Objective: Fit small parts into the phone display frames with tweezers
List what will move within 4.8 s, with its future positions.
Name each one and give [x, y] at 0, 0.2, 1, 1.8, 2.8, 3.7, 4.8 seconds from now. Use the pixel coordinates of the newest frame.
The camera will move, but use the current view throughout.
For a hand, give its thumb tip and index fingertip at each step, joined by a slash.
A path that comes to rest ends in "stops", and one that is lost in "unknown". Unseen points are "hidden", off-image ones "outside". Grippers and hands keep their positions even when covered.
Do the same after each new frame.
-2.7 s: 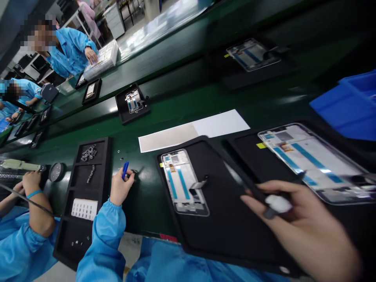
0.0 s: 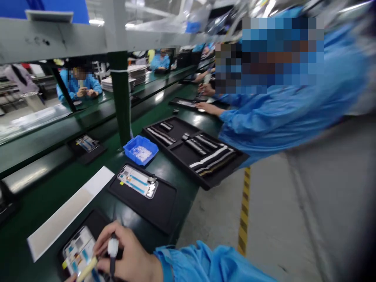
blue pen tool with cream tip: hidden outside outside outside outside outside [65, 259]
black tweezers with white wrap: [113, 252] [112, 244] [111, 243] [113, 238] outside [117, 252] [116, 253]
right hand: [93, 279]/[99, 246] [95, 271]/[98, 250] [95, 260]/[101, 245] [98, 257]/[105, 245] outside [117, 260]/[105, 259] [117, 267]/[103, 261]

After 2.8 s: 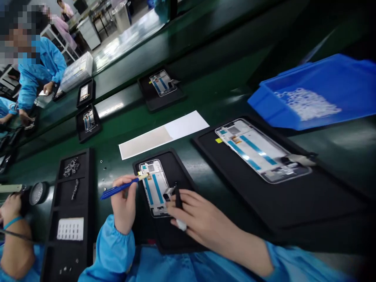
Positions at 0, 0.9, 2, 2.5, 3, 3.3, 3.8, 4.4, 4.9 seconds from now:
blue pen tool with cream tip: [125, 186] [141, 187] [144, 169] [150, 175] [152, 188] [151, 172] [150, 170] [153, 181] [162, 185]
black tweezers with white wrap: [179, 208] [189, 193] [185, 192] [185, 192] [185, 193] [186, 192] [184, 192] [185, 193] [187, 193]
left hand: [133, 181]/[129, 182] [150, 184]/[145, 184] [152, 170]/[150, 167] [157, 172]/[158, 171] [159, 182]/[158, 183] [159, 171]/[158, 170] [157, 170]/[154, 169] [144, 180]/[151, 175] [150, 184]/[157, 174]
right hand: [177, 212]/[166, 212] [186, 197]/[175, 190] [182, 200]/[172, 189] [182, 201]/[171, 190] [183, 201]/[170, 189] [182, 201]/[170, 190] [182, 201]/[171, 190] [183, 201]/[172, 192] [185, 199]/[175, 194]

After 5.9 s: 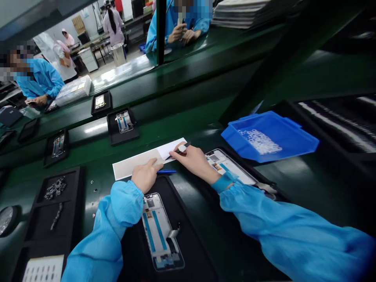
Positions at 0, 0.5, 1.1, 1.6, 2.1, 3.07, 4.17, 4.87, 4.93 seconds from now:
blue pen tool with cream tip: [162, 172] [163, 171] [142, 187] [146, 187] [147, 188] [153, 189] [115, 174] [100, 147] [102, 145]
black tweezers with white wrap: [180, 150] [182, 149] [177, 191] [174, 188] [174, 189] [174, 191] hidden [191, 235] [193, 235]
black tray with phone display frame: [169, 231] [169, 231] [169, 231] [169, 231] [169, 231] [169, 231] [149, 165] [133, 124] [133, 124]
black tray with phone display frame: [123, 125] [123, 125] [123, 125] [123, 125] [123, 125] [123, 125] [123, 125] [100, 132] [102, 131]
left hand: [154, 170]/[163, 165] [154, 172]/[163, 165] [148, 192]/[149, 196] [150, 191]/[149, 198] [150, 193]/[150, 197] [150, 194]/[149, 193] [129, 174]/[121, 165] [100, 150]/[99, 146] [99, 150]/[100, 145]
right hand: [171, 152]/[174, 154] [172, 148]/[178, 152] [162, 192]/[167, 197] stops

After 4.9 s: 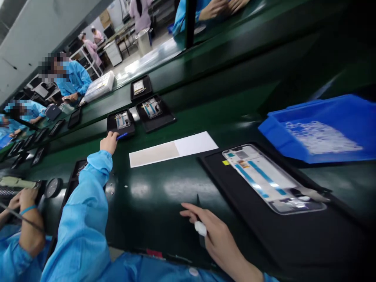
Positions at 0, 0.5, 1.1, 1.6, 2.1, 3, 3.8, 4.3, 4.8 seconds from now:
blue pen tool with cream tip: [120, 136] outside [110, 193] [121, 220] [127, 214] [140, 203] [145, 200] [139, 200] [131, 200]
black tweezers with white wrap: [200, 223] [241, 222] [203, 212] [195, 215] [186, 213] [184, 210] [182, 202] [183, 206] outside
black tray with phone display frame: [121, 124] [179, 225] [178, 222] stops
left hand: [118, 141]/[119, 136] [163, 272]/[172, 269] [111, 183]/[120, 191] [116, 208]/[132, 217] unknown
right hand: [200, 221]/[181, 206] [214, 207]/[220, 198] [189, 209]/[188, 191] [176, 212]/[177, 200] [164, 216]/[166, 207] [169, 213]/[167, 201] [167, 205]/[167, 190] [170, 205]/[167, 192] [297, 185]/[309, 167]

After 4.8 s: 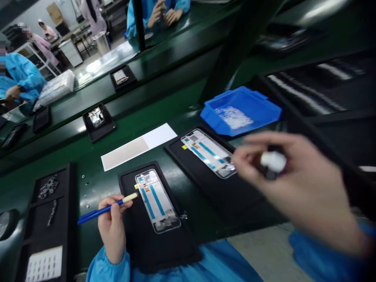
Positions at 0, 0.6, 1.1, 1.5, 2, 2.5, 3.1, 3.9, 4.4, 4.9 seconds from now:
blue pen tool with cream tip: [108, 208] [116, 191] [136, 174] [138, 171] [143, 171] [142, 172] [147, 177] [117, 169] [136, 174] [133, 171]
black tweezers with white wrap: [274, 158] [236, 169] [168, 189] stops
left hand: [116, 200]/[115, 201] [126, 189]/[120, 187] [142, 175]/[144, 170] [144, 173]/[145, 169] [149, 172]/[150, 169] [147, 172]/[148, 169] [151, 173]/[153, 171] [126, 168]/[120, 168] [143, 174]/[144, 171] [141, 171]/[140, 169]
right hand: [231, 155]/[235, 140] [202, 161]/[201, 154] [167, 192]/[158, 180] stops

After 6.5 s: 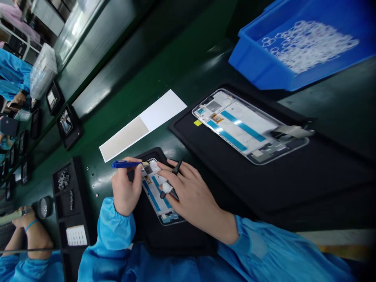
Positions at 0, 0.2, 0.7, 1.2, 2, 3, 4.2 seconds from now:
blue pen tool with cream tip: [130, 164] [131, 165] [133, 164] [137, 167] [118, 173] [128, 175] [132, 182]
black tweezers with white wrap: [170, 181] [170, 181] [170, 181] [170, 181] [172, 181] [154, 177] [163, 174]
left hand: [139, 165]/[138, 162] [140, 165]/[139, 162] [142, 165]/[141, 162] [144, 166]/[146, 163] [119, 175]/[123, 174] [126, 178]/[125, 169] [137, 182]/[140, 178]
right hand: [171, 185]/[156, 173] [171, 184]/[157, 173] [171, 184]/[156, 174] [171, 186]/[156, 174] [170, 184]/[156, 172] [146, 179]/[144, 175] [155, 175]/[150, 173]

